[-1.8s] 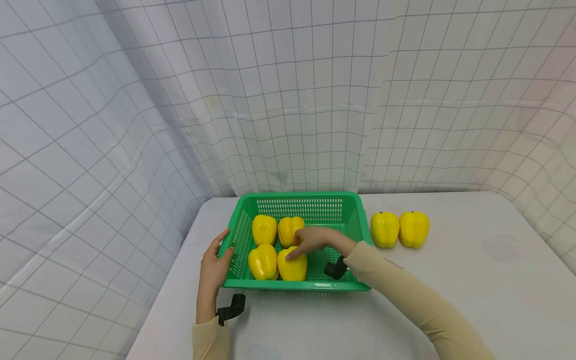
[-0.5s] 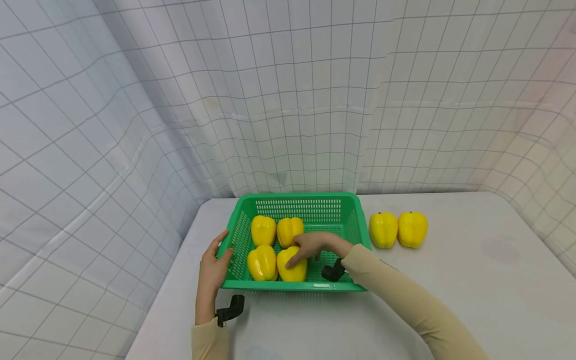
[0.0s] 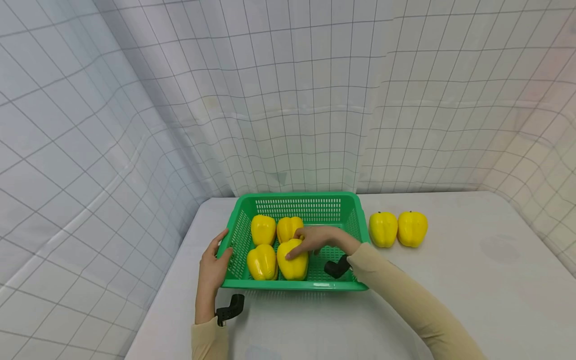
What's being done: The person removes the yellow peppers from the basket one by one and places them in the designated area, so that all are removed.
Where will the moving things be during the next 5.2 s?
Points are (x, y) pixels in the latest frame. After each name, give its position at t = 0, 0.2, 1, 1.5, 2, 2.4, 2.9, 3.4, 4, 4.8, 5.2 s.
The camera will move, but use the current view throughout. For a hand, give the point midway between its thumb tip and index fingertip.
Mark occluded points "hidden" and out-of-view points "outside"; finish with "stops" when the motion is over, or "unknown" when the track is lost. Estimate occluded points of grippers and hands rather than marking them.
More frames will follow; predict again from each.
yellow bell pepper: (292, 259) (293, 257) (302, 238) (322, 228) (353, 220) (390, 215) (422, 211) (445, 212) (445, 224) (441, 229) (441, 229)
right hand: (282, 249) (283, 246) (291, 231) (312, 217) (346, 208) (386, 202) (420, 200) (443, 202) (446, 214) (443, 220) (443, 220)

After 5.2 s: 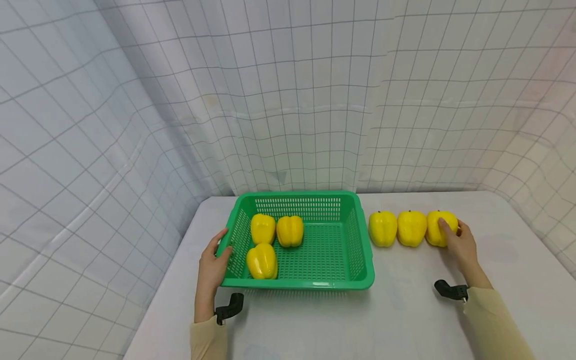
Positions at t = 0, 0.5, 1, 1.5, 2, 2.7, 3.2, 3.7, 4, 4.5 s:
right hand: (443, 220) (448, 218) (434, 206) (387, 198) (342, 200) (297, 211) (284, 214) (279, 220) stops

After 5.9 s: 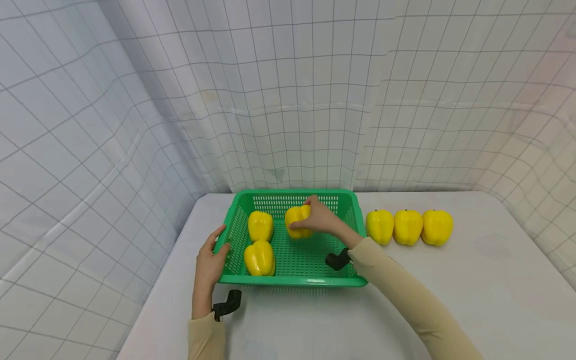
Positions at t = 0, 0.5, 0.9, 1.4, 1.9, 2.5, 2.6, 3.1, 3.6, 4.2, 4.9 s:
yellow bell pepper: (299, 222) (309, 218) (321, 213) (343, 214) (370, 221) (389, 233) (391, 235) (394, 245) (391, 254) stops
right hand: (289, 214) (299, 210) (311, 207) (333, 207) (360, 212) (377, 223) (379, 225) (383, 235) (381, 244) stops

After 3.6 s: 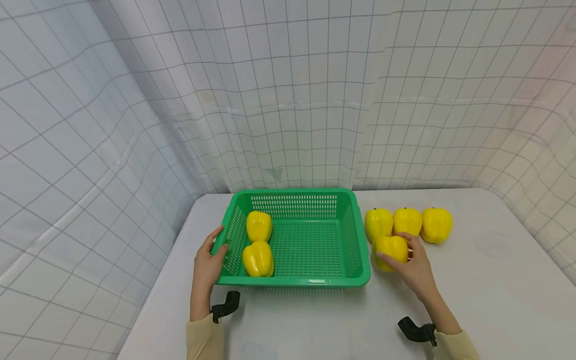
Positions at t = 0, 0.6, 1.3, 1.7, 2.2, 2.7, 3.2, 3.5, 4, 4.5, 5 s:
right hand: (380, 243) (379, 248) (382, 246) (383, 246) (385, 242) (389, 234) (365, 227) (352, 224) (318, 228) (286, 230) (262, 235)

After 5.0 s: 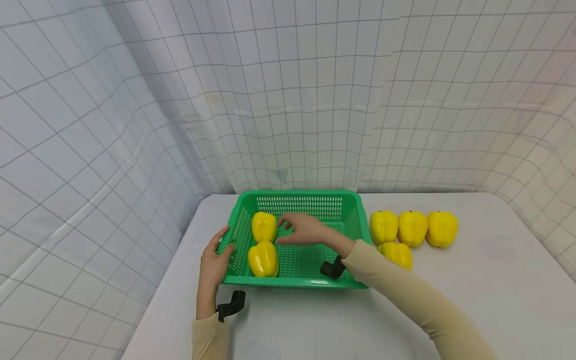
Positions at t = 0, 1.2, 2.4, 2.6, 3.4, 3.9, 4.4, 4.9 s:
yellow bell pepper: (263, 259) (263, 259) (264, 259) (265, 258) (269, 246) (273, 239) (284, 230) (297, 221)
right hand: (267, 235) (248, 250) (251, 252) (252, 250) (256, 237) (261, 230) (269, 221) (282, 211)

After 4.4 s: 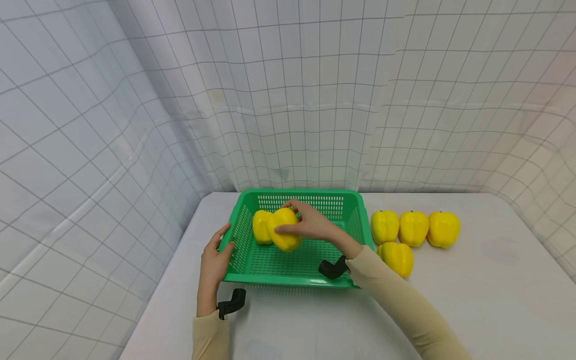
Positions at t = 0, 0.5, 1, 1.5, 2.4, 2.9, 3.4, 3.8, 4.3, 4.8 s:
yellow bell pepper: (285, 229) (298, 220) (317, 218) (349, 221) (403, 236) (428, 242) (433, 252) (430, 258) stops
right hand: (270, 220) (284, 210) (302, 206) (335, 208) (391, 221) (417, 229) (422, 238) (422, 245) (423, 248) (424, 249)

